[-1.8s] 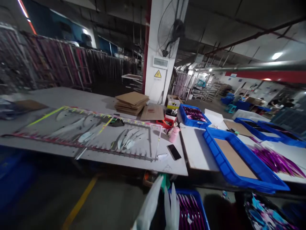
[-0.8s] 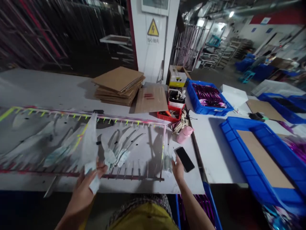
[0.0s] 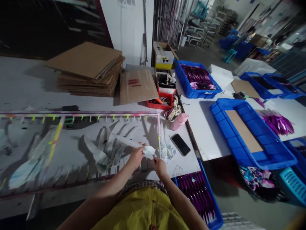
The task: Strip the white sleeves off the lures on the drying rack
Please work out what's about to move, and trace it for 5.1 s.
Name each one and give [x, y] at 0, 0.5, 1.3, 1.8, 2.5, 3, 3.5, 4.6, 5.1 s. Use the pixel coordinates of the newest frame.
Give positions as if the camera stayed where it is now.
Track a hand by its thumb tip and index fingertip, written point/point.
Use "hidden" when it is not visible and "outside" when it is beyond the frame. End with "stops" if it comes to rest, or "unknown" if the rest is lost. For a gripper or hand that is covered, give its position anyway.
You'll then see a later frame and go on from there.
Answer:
white translucent lure: [134, 144] [139, 150] [151, 137] [151, 138] [154, 141] stops
white translucent lure: [121, 145] [121, 145] [121, 145] [121, 145] [124, 139] [125, 135] [125, 144] [132, 145] [138, 141]
left hand: [144, 148]/[141, 143] [148, 153]/[145, 149] [155, 141]/[154, 141] [154, 142]/[155, 142] [134, 140]/[133, 136] [126, 142]/[124, 140] [130, 143]/[129, 141] [135, 147]/[134, 144] [141, 142]/[141, 143]
right hand: [153, 162]/[152, 163] [155, 161]/[153, 162] [157, 155]/[155, 163] [157, 156]/[154, 162] [160, 166]/[159, 166] [141, 165]/[141, 167] stops

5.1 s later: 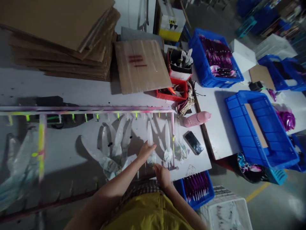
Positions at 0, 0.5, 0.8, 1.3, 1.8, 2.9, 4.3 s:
white translucent lure: hidden hidden hidden [124, 142] [124, 142] [111, 147] [128, 150]
left hand: [156, 146]/[154, 145] [157, 145]/[155, 145] [149, 150]/[145, 145] [153, 147]/[150, 141] [155, 146]/[153, 141] [118, 157]/[117, 144] [135, 155]/[135, 147]
right hand: [155, 166]/[154, 169] [157, 166]/[155, 171] [157, 169]/[156, 172] [160, 170]/[155, 167] [159, 169]/[155, 170] [137, 173]/[137, 174] [137, 171]/[138, 171]

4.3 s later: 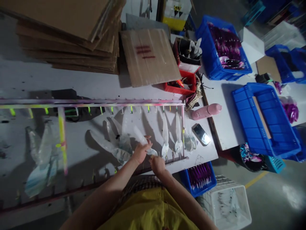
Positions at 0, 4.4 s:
white translucent lure: [144, 141] [154, 143]
left hand: [152, 145]/[150, 138] [203, 178]/[203, 180]
right hand: [150, 160]/[151, 161] [202, 171]/[195, 167]

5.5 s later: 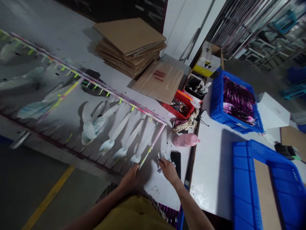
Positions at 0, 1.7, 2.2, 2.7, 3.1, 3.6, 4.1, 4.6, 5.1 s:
L-shaped metal socket wrench: [159, 163] [154, 150] [156, 152] [159, 153] [154, 174] [142, 178] [142, 181] [148, 182] [153, 174]
left hand: [138, 176]/[141, 167] [147, 155]/[150, 159] [149, 157]/[150, 158] unknown
right hand: [160, 163]/[158, 164] [159, 147]/[159, 150] unknown

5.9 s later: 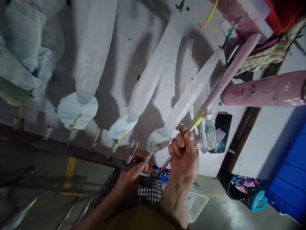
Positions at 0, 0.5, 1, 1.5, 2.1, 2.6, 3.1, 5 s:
L-shaped metal socket wrench: hidden hidden [191, 158] [187, 147] [180, 131] [198, 110] [195, 107] [260, 143]
left hand: [146, 162]/[147, 161] [146, 160]/[145, 169] [146, 160]/[148, 164] [149, 160]/[150, 151] [154, 176]/[148, 182] [151, 166]/[158, 162] [155, 163]/[155, 162] outside
right hand: [188, 131]/[181, 129] [187, 130]/[178, 127] [189, 130]/[177, 123] [189, 133]/[177, 124] [197, 161]/[191, 153] [243, 143]/[231, 130] [223, 124]/[214, 117] [185, 175]/[180, 146]

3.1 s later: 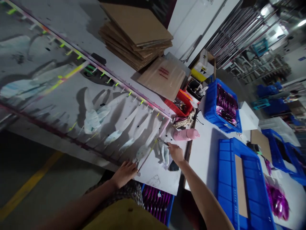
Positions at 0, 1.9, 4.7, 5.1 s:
white translucent lure: [107, 111] [99, 108] [87, 115] [108, 112]
L-shaped metal socket wrench: [164, 142] [193, 161] stops
left hand: [136, 174]/[135, 173] [94, 114]/[89, 100] [97, 124]/[99, 124] [110, 118]/[109, 119]
right hand: [169, 147]/[166, 145] [148, 158]/[149, 155] [90, 138]/[89, 140] [93, 141]/[88, 142]

